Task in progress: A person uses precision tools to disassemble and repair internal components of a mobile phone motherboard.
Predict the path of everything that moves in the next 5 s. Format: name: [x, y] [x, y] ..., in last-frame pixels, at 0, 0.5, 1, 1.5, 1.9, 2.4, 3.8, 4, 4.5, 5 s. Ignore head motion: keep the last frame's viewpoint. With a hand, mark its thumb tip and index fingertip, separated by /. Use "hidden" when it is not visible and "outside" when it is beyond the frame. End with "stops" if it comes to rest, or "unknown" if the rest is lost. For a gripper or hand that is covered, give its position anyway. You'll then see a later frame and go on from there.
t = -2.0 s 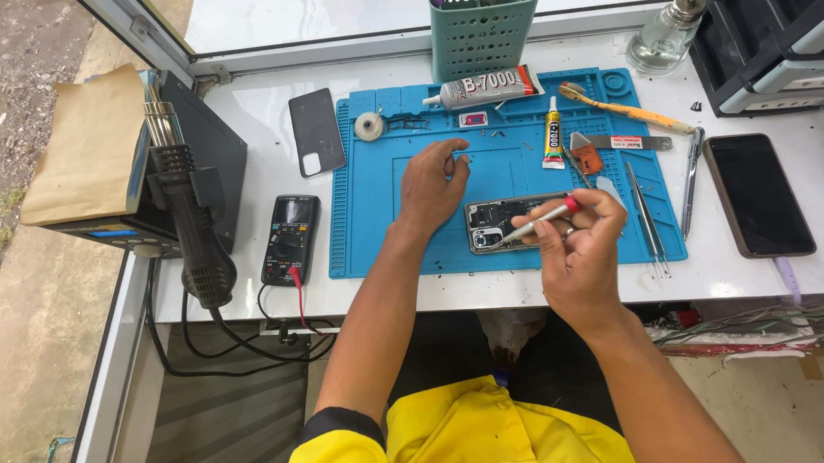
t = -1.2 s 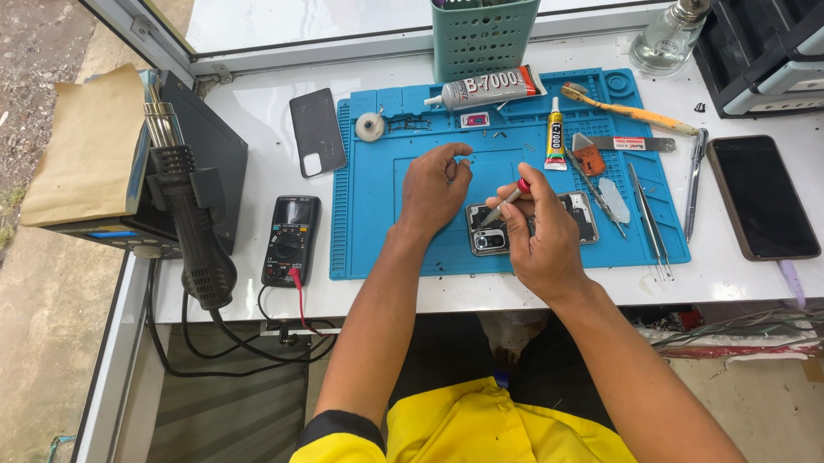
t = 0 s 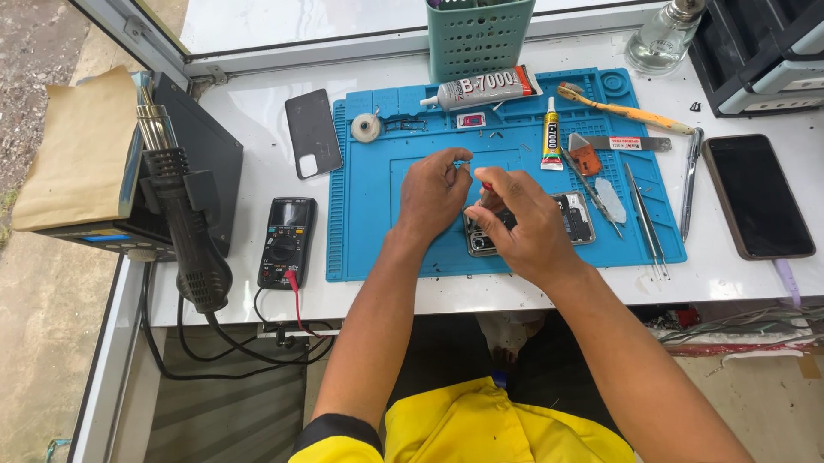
silver precision screwdriver with red cap: [482, 202] [485, 201] [484, 198] [486, 197] [480, 196] [478, 193] [493, 198] [506, 202] [508, 209] [513, 206]
left hand: [460, 168]/[469, 156] [459, 169]/[470, 158] [452, 160]/[464, 154] [453, 161]/[464, 155] [453, 162]/[465, 155] [456, 163]/[467, 157] [458, 169]/[469, 160] [472, 198]/[484, 195] [457, 224]/[475, 222] [463, 234]/[476, 230]
right hand: [473, 207]/[478, 168] [482, 198]/[484, 167] [479, 199]/[482, 163] [475, 203]/[480, 164] [470, 205]/[474, 163] [465, 205]/[473, 162] [475, 211]/[500, 161] [492, 213]/[523, 166] [500, 219]/[532, 174] [503, 217]/[542, 171]

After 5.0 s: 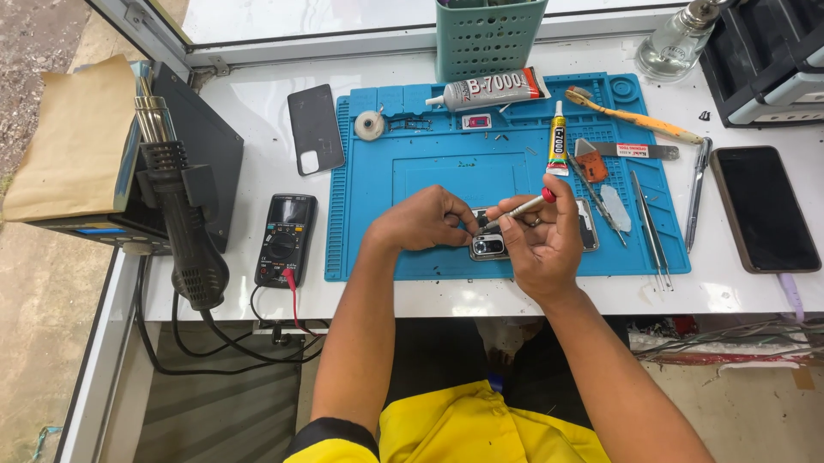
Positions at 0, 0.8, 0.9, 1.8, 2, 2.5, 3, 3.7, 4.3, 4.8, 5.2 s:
silver precision screwdriver with red cap: [518, 211] [548, 212] [543, 213] [535, 218] [535, 217] [534, 214] [536, 214] [536, 218] [540, 216] stops
left hand: [465, 237]/[479, 233] [453, 168]/[458, 165] [454, 169]/[460, 167] [455, 166]/[463, 162] [448, 166]/[462, 159] [506, 216]/[505, 208] [490, 198]/[489, 197] [487, 195]/[486, 197] [486, 196]/[486, 197] [497, 215]/[500, 206] [496, 229]/[507, 223]
right hand: [507, 221]/[549, 177] [543, 211]/[591, 176] [541, 211]/[587, 174] [528, 220]/[562, 188] [529, 219]/[562, 188] [526, 216]/[553, 184] [533, 210]/[566, 179] [531, 217]/[565, 187] [535, 212]/[575, 183] [534, 214]/[578, 184] [538, 213]/[588, 182]

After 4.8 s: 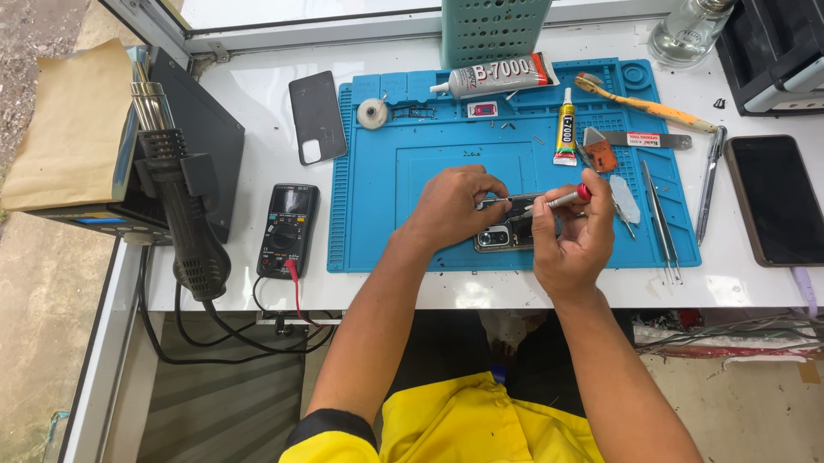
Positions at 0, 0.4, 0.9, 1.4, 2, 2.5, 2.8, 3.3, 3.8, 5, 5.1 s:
silver precision screwdriver with red cap: [548, 206] [552, 206] [555, 205] [565, 202] [568, 195] [549, 189] [549, 188] [540, 186] [537, 166] [534, 174] [534, 174]
left hand: [504, 205]/[506, 195] [502, 219]/[513, 214] [506, 224]/[514, 217] [462, 151]/[466, 149] [478, 160]/[484, 157] [491, 195]/[493, 192] [492, 196]/[493, 191] [492, 198]/[498, 194] stops
right hand: [542, 204]/[588, 173] [546, 203]/[598, 171] [548, 204]/[603, 173] [555, 201]/[616, 174] [560, 196]/[619, 169] [547, 190]/[593, 161] [547, 192]/[591, 162] [539, 187]/[574, 155] [526, 168]/[552, 124] [524, 177]/[553, 137] [526, 177]/[552, 138]

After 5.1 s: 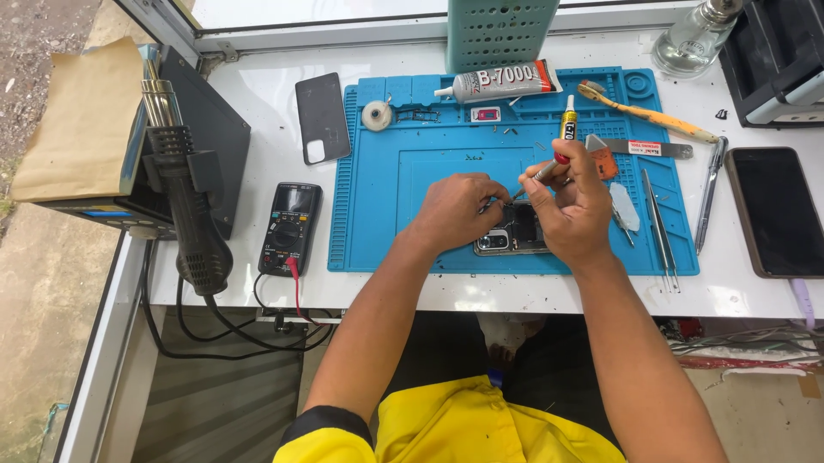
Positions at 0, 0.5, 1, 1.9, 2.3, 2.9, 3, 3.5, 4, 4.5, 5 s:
silver precision screwdriver with red cap: [537, 179] [539, 179] [544, 176] [547, 176] [547, 177] [549, 176] [547, 176] [544, 176] [535, 177] [520, 182] [514, 178]
left hand: [500, 202]/[507, 200] [500, 203]/[507, 200] [501, 204]/[508, 201] [500, 203]/[507, 200] [502, 203]/[508, 198] [466, 160]/[472, 154] [465, 160]/[473, 152] [468, 162]/[472, 150] [485, 195]/[484, 192] [489, 200]/[486, 198] [491, 203]/[489, 201]
right hand: [529, 181]/[555, 143] [529, 185]/[564, 138] [539, 178]/[570, 137] [544, 180]/[582, 134] [544, 180]/[584, 135] [545, 177]/[585, 135] [544, 178]/[584, 135] [541, 179]/[580, 137] [530, 182]/[564, 138] [515, 184]/[538, 144] [507, 182]/[523, 140]

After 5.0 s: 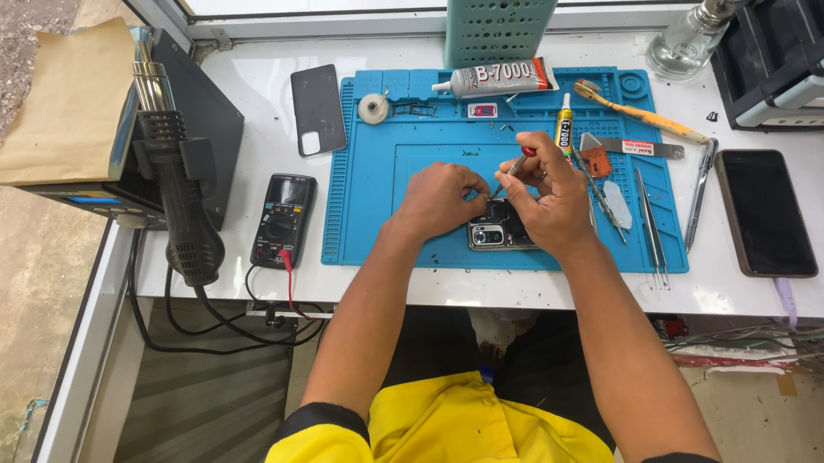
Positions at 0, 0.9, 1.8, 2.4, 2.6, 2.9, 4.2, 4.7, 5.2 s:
silver precision screwdriver with red cap: [511, 172] [514, 170] [516, 166] [521, 172] [524, 171] [523, 170] [531, 168] [507, 178] [540, 167]
left hand: [486, 198]/[485, 196] [481, 199]/[489, 197] [483, 198]/[488, 197] [475, 187]/[488, 190] [476, 191]/[488, 195] [477, 194]/[493, 194] [486, 202]/[494, 199] [486, 201]/[482, 206] [470, 194]/[492, 184]
right hand: [504, 176]/[521, 135] [506, 174]/[526, 134] [505, 176]/[527, 129] [511, 178]/[541, 136] [515, 179]/[543, 133] [514, 178]/[543, 132] [513, 176]/[564, 125] [514, 179]/[534, 139] [551, 161]/[583, 131]

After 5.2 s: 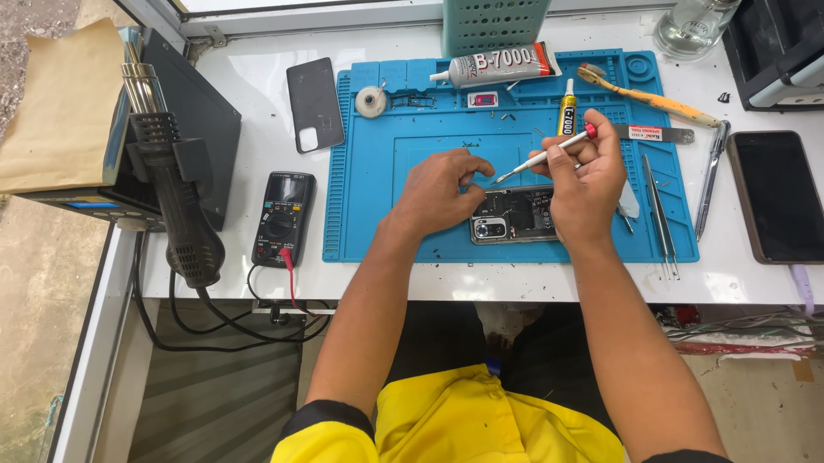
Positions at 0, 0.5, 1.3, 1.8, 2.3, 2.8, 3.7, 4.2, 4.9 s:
silver precision screwdriver with red cap: [542, 157] [536, 161] [536, 161] [542, 161] [542, 161] [541, 161] [515, 164] [499, 167] [481, 167]
left hand: [471, 186]/[493, 175] [471, 190]/[492, 186] [477, 186]/[492, 184] [489, 189]/[495, 185] [457, 141]/[461, 141] [461, 139]/[464, 140] [474, 170]/[473, 169] stops
right hand: [553, 150]/[586, 117] [547, 155]/[576, 122] [546, 146]/[575, 125] [553, 145]/[581, 123] [552, 146]/[582, 121] [549, 149]/[579, 122] [519, 161]/[549, 120] [498, 169]/[512, 136] [468, 172]/[481, 132]

